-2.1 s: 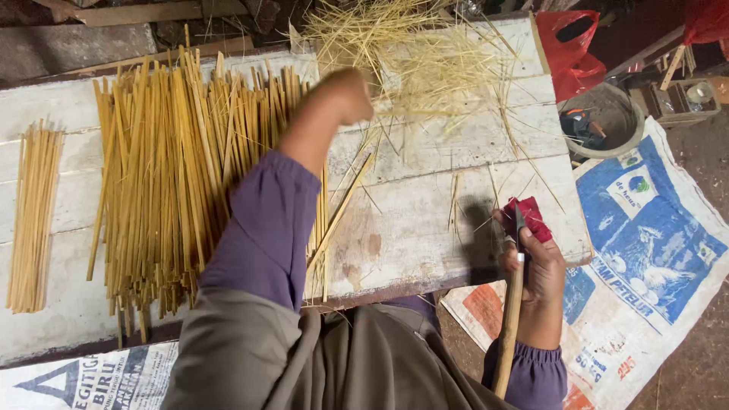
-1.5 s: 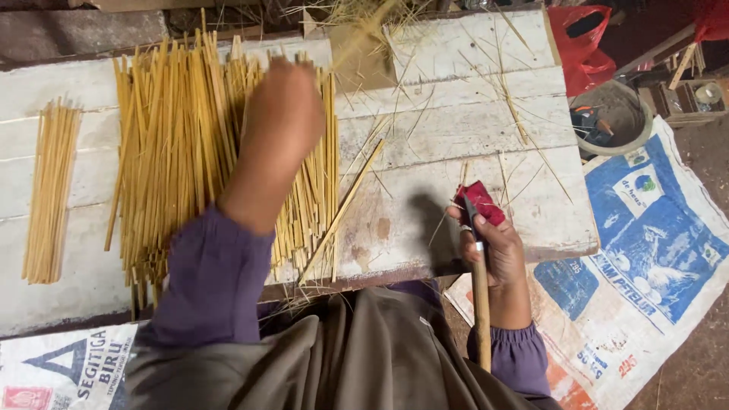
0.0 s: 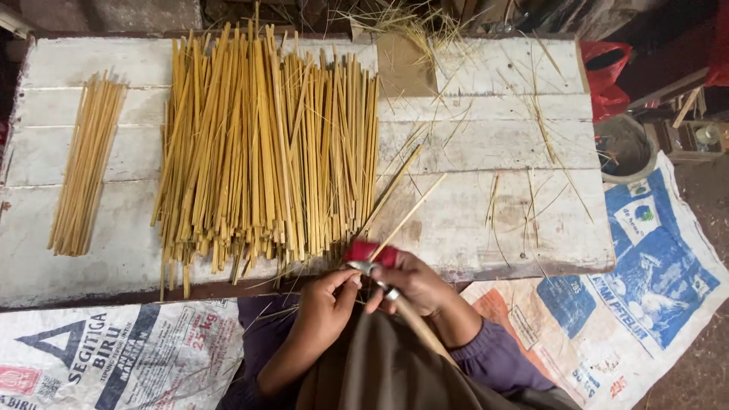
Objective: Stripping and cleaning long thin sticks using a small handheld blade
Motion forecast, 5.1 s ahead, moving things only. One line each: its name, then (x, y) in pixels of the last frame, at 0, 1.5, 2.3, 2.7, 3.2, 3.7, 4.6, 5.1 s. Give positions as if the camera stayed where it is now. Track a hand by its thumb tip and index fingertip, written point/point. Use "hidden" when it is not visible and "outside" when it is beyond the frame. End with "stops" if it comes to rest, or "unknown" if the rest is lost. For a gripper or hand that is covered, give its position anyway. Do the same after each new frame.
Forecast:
wooden-handled knife: (408, 313) (423, 296) (422, 294) (449, 277) (419, 293) (400, 302) (408, 297) (428, 290)
thin bamboo stick: (401, 223) (404, 225) (403, 228) (396, 228) (398, 228) (398, 223) (382, 239) (383, 252)
left hand: (356, 280)/(361, 272) (361, 280)/(361, 278) (352, 276)/(352, 271) (346, 278)/(347, 273) (346, 277)/(346, 275) (346, 269)/(348, 267) (352, 272)/(355, 259) (362, 276)/(364, 278)
right hand: (370, 273)/(356, 258) (390, 255)/(372, 227) (390, 256)/(400, 258) (425, 223)/(419, 189) (390, 253)/(381, 243) (367, 268)/(354, 247) (375, 262)/(360, 242) (400, 250)/(386, 221)

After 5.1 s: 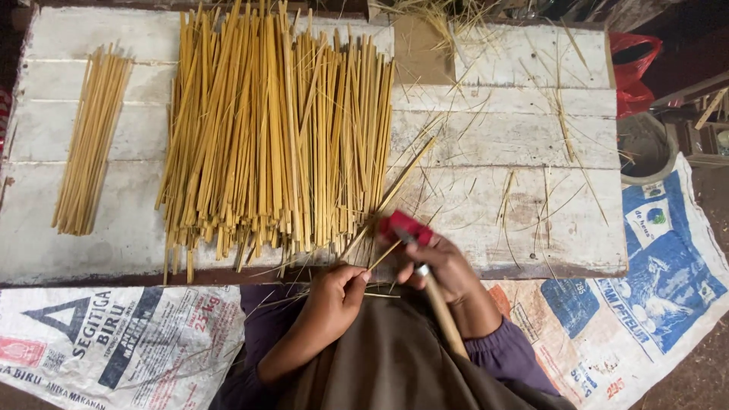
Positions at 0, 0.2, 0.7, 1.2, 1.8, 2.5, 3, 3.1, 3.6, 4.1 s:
wooden-handled knife: (434, 292) (458, 294) (475, 296) (474, 296) (403, 316) (419, 312) (427, 306) (459, 286) (399, 311) (412, 310)
thin bamboo stick: (390, 251) (402, 255) (334, 238) (419, 237) (397, 235) (382, 253) (386, 253) (393, 252) (392, 235) (389, 241)
left hand: (367, 275)/(368, 276) (376, 278)/(379, 280) (348, 239)/(356, 228) (334, 294)/(339, 276) (352, 284)/(356, 281) (351, 291)/(358, 279) (349, 296)/(358, 291) (346, 303)/(357, 299) (349, 283)/(352, 276) (348, 288)/(348, 285)
right hand: (408, 250)/(394, 218) (433, 239)/(422, 217) (468, 245)/(462, 218) (457, 227)/(443, 229) (370, 278)/(353, 261) (390, 273)/(376, 229) (395, 263)/(374, 233) (433, 227)/(416, 210) (368, 277)/(353, 263) (379, 269)/(358, 244)

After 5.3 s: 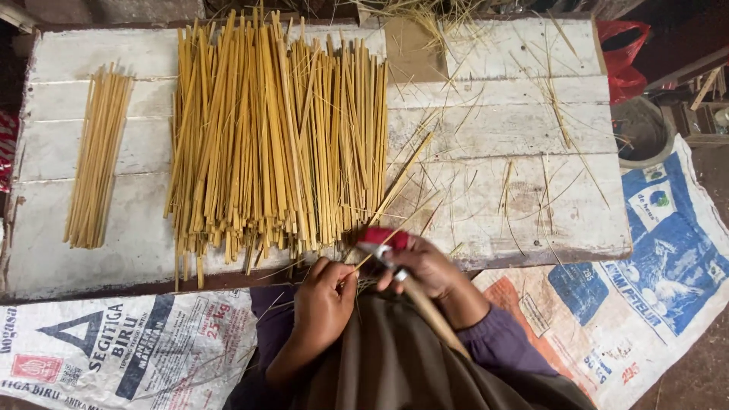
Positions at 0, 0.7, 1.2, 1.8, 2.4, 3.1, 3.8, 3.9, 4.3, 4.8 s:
wooden-handled knife: (417, 296) (468, 275) (460, 275) (503, 263) (480, 277) (487, 258) stops
thin bamboo stick: (395, 231) (389, 237) (386, 238) (373, 217) (415, 227) (411, 226) (402, 234) (397, 229) (399, 240) (396, 239)
left hand: (352, 274)/(350, 274) (341, 276)/(338, 279) (338, 273)/(339, 279) (340, 275)/(330, 273) (352, 284)/(353, 263) (343, 292)/(344, 288) (354, 286)/(357, 283) (351, 285)/(352, 280) (351, 289)/(354, 290) (344, 292)/(346, 289)
right hand: (384, 258)/(364, 233) (441, 210)/(423, 185) (432, 215)/(419, 197) (500, 203)/(490, 174) (462, 214)/(451, 193) (469, 191)/(459, 164) (462, 190)/(449, 178) (465, 196)/(448, 175) (455, 202)/(438, 177) (461, 196)/(443, 176)

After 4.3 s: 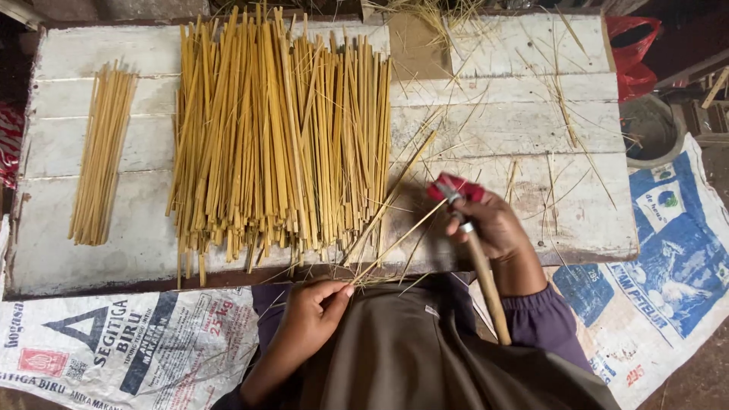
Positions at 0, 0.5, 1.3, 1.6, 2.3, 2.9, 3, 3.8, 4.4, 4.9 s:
wooden-handled knife: (482, 264) (484, 259) (404, 304) (440, 272) (429, 252) (453, 269) (463, 273) (422, 305) (453, 281) (444, 290)
thin bamboo stick: (399, 241) (396, 241) (381, 240) (366, 243) hidden hidden hidden hidden hidden hidden
thin bamboo stick: (391, 196) (391, 196) (391, 196) (391, 196) (391, 196) (391, 196) (395, 182) (418, 210) (402, 212) (406, 224)
left hand: (350, 290)/(354, 291) (343, 293)/(345, 291) (351, 270)/(353, 269) (314, 296)/(316, 295) (100, 197)/(44, 185) (325, 236)/(320, 225) (382, 238)/(381, 235) (372, 264)/(369, 260) (361, 273)/(363, 265) (363, 281)/(364, 277)
right hand: (455, 204)/(439, 178) (461, 197)/(444, 177) (366, 269)/(355, 260) (409, 226)/(394, 220) (408, 200)/(400, 188) (442, 218)/(434, 207) (451, 218)/(443, 205) (391, 244)/(389, 254) (428, 225)/(423, 187) (414, 237)/(398, 199)

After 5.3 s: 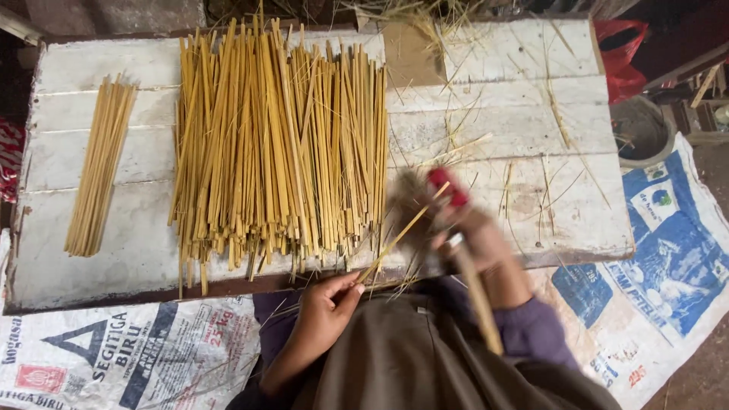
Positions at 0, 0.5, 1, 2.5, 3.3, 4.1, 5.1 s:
wooden-handled knife: (470, 277) (496, 260) (496, 267) (474, 305) hidden (520, 313) (428, 301)
thin bamboo stick: (402, 232) (400, 230) (405, 229) (396, 227) (375, 229) (399, 223) (401, 231)
left hand: (362, 289)/(361, 272) (359, 287)/(362, 272) (362, 285)/(366, 274) (359, 293)/(365, 289) (344, 300)/(346, 294) (368, 297)/(364, 281) (360, 288)/(364, 278)
right hand: (442, 217)/(429, 193) (484, 187)/(473, 171) (474, 188)/(458, 173) (394, 269)/(400, 289) (452, 295)/(449, 307) (504, 291)/(499, 272) (384, 261)/(362, 247)

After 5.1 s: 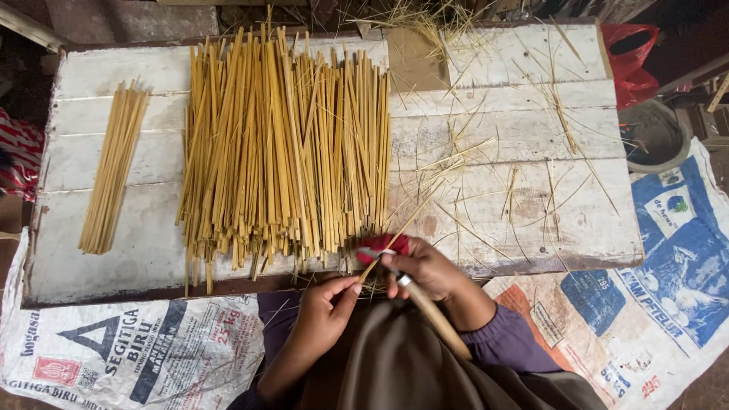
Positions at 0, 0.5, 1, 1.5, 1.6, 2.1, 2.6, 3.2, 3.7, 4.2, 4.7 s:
wooden-handled knife: (421, 302) (515, 215) (436, 194) (421, 180) (421, 180) (421, 180) (421, 180) (478, 206) (482, 300) (430, 321) (497, 263)
thin bamboo stick: (401, 231) (394, 218) (380, 191) (397, 189) stops
thin bamboo stick: hidden hidden hidden hidden hidden hidden hidden hidden (397, 197) (404, 216) (392, 229)
left hand: (359, 288)/(363, 278) (350, 276)/(355, 268) (391, 257)/(373, 233) (397, 224)/(406, 226) (408, 254)/(414, 239) (377, 262)/(384, 253) (398, 277)/(399, 272) (381, 240)/(374, 233) (358, 269)/(355, 257) (360, 280)/(361, 270) (351, 292)/(353, 284)
right hand: (382, 261)/(361, 246) (504, 132)/(500, 135) (436, 108)/(436, 109) (384, 274)/(377, 262) (420, 294)/(397, 271) (385, 289)/(398, 328) (446, 218)/(434, 257) (449, 158)/(446, 156) (443, 231)/(431, 258) (372, 273)/(359, 262) (464, 191)/(456, 158)

